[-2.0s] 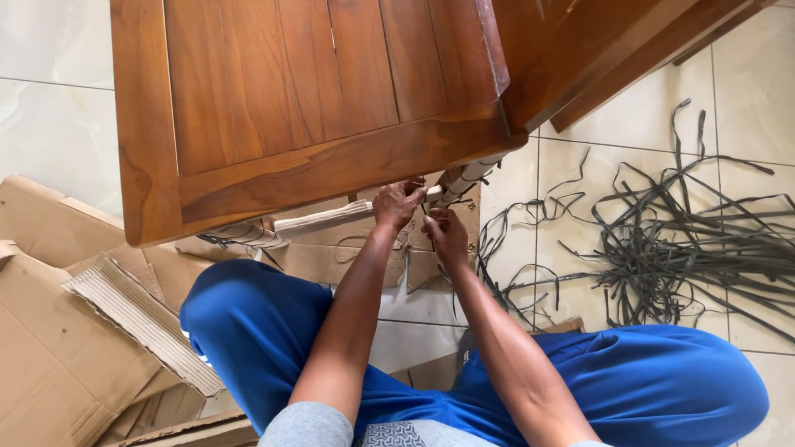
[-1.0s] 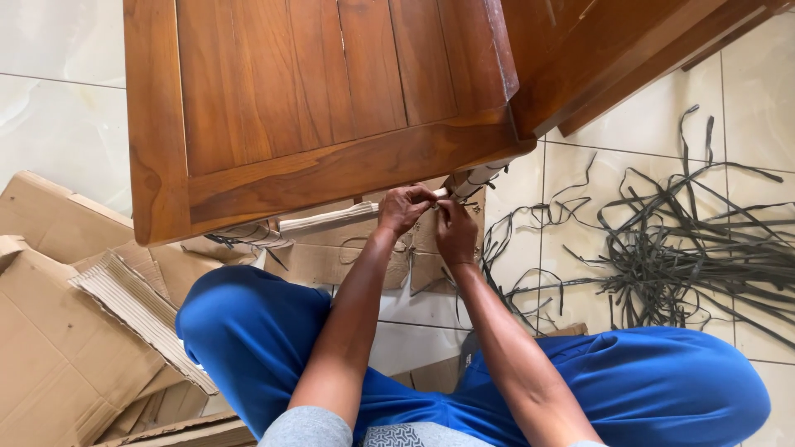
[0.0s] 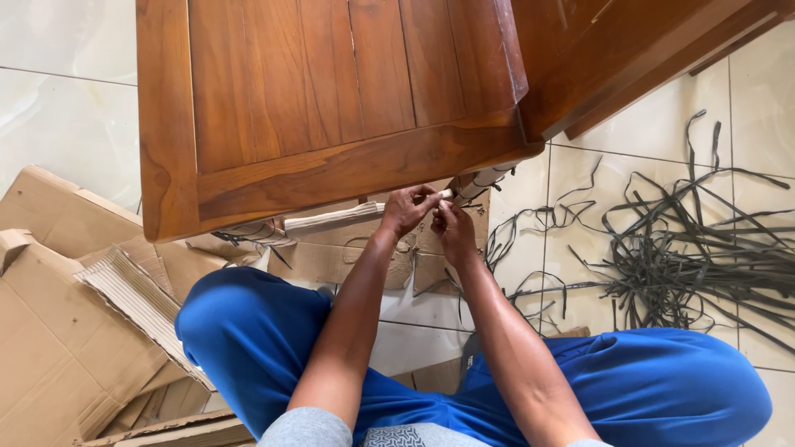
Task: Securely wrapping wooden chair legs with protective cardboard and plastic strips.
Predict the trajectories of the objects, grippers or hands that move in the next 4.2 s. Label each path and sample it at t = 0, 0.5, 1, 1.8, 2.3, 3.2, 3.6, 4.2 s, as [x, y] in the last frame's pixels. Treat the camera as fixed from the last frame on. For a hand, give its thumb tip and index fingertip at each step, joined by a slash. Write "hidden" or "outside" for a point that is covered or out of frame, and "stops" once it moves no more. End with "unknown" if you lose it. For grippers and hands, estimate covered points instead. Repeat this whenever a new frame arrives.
left hand: [436, 197]/[435, 196] [433, 192]/[432, 195] [423, 184]/[414, 209] [434, 188]/[427, 191] [429, 203]/[436, 192] stops

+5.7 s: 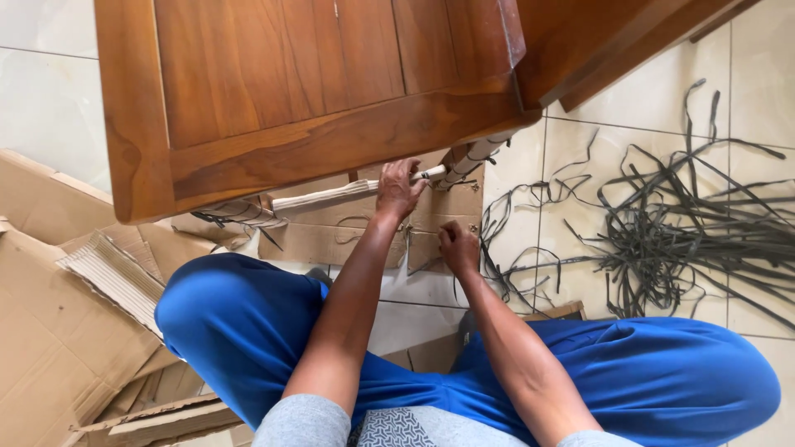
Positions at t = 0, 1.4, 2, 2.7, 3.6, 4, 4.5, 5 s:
black plastic strip: hidden [450, 273] [430, 256] [386, 218] [366, 186] stops
left hand: [426, 184]/[419, 164] [427, 253]/[428, 247] [420, 238]/[417, 235] [372, 196]/[370, 184] [368, 181]/[367, 179] [367, 180]/[366, 177] [366, 188]/[368, 184] [365, 188]/[366, 184]
right hand: [440, 230]/[443, 228] [458, 247]/[474, 233] [425, 250]/[426, 244] [396, 226]/[395, 229] [374, 197]/[379, 197] [376, 197]/[374, 192] [373, 192]/[371, 199] [368, 174]/[368, 178]

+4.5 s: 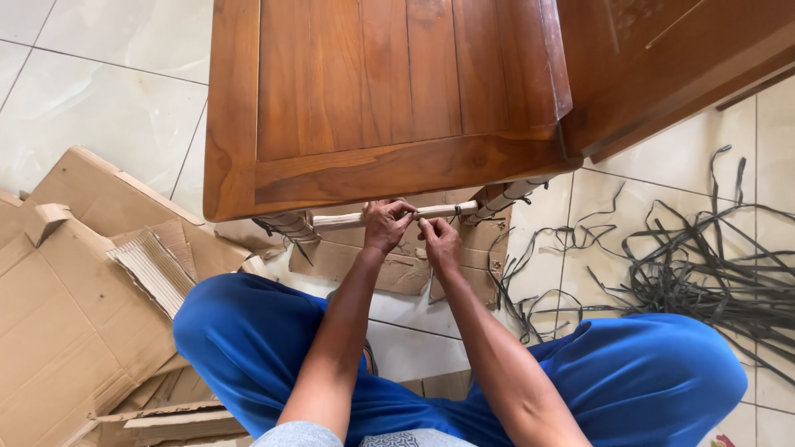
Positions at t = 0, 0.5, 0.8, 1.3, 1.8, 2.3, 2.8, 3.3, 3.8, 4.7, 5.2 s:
left hand: [413, 216]/[416, 212] [413, 215]/[414, 212] [412, 216]/[414, 214] [411, 216]/[413, 215] [412, 210]/[415, 208] [410, 205]/[406, 199] [408, 207]/[401, 199] [406, 209]/[400, 204] [407, 210]/[401, 204] [410, 205]/[402, 208] [412, 207]/[411, 205]
right hand: [420, 220]/[418, 226] [416, 203]/[415, 207] [418, 199]/[417, 205] [426, 188]/[417, 207] [422, 227]/[430, 215] [412, 227]/[418, 215] [413, 224]/[416, 211] [410, 216]/[411, 207] [413, 223]/[417, 213] [415, 220]/[414, 221] [417, 227]/[418, 226]

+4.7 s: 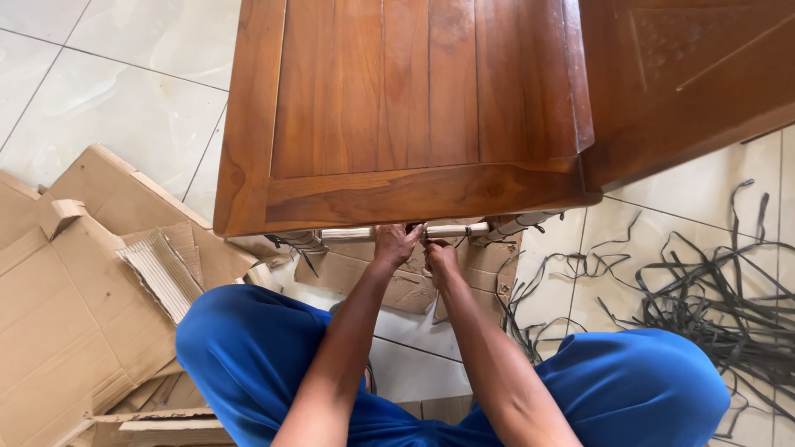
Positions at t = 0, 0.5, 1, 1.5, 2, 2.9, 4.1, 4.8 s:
left hand: [422, 228]/[413, 229] [423, 229]/[422, 226] [429, 234]/[434, 229] [428, 236]/[434, 232] [427, 234]/[430, 231] [427, 232]/[431, 229] [427, 226]/[427, 227] [422, 220]/[419, 223]
right hand: [425, 241]/[423, 242] [427, 248]/[427, 248] [433, 247]/[437, 248] [433, 236]/[435, 238] [437, 232]/[442, 232] [436, 232]/[437, 229] [431, 235]/[432, 230] [437, 251]/[437, 244]

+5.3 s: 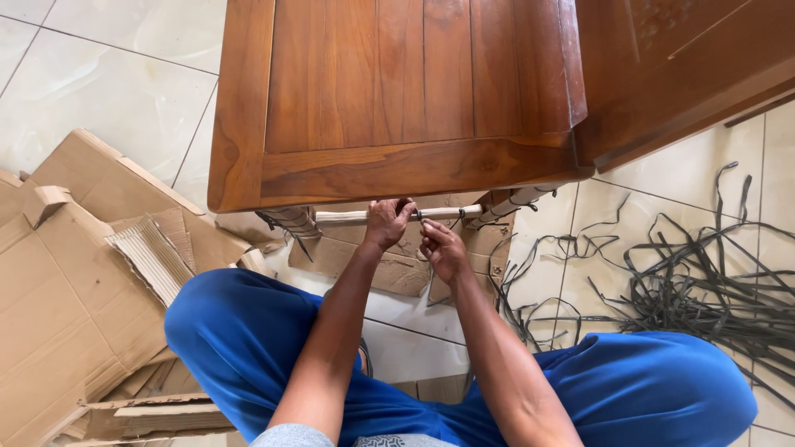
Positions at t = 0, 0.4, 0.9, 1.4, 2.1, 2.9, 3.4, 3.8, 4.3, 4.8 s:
right hand: [427, 227]/[426, 219] [418, 218]/[418, 209] [423, 215]/[421, 213] [423, 215]/[426, 213] [419, 219]/[419, 215] [421, 216]/[421, 212] [418, 220]/[418, 215] [419, 223]/[420, 220] [422, 232]/[421, 230] [432, 257]/[431, 255]

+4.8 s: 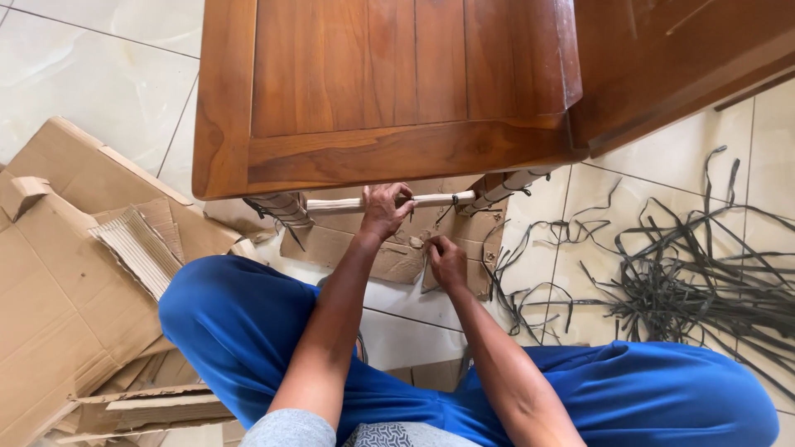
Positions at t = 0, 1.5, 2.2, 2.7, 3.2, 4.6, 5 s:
black plastic strip: hidden [452, 272] [409, 261] [380, 238] [373, 223] [366, 198] [370, 197]
left hand: [413, 205]/[410, 198] [449, 258]/[444, 262] [408, 251]/[402, 246] [367, 209]/[366, 195] [363, 201]/[364, 199] stops
right hand: [427, 244]/[427, 242] [448, 267]/[450, 257] [405, 259]/[406, 257] [384, 251]/[385, 249] [375, 226]/[376, 220] [372, 187]/[371, 196] [372, 184]/[371, 194]

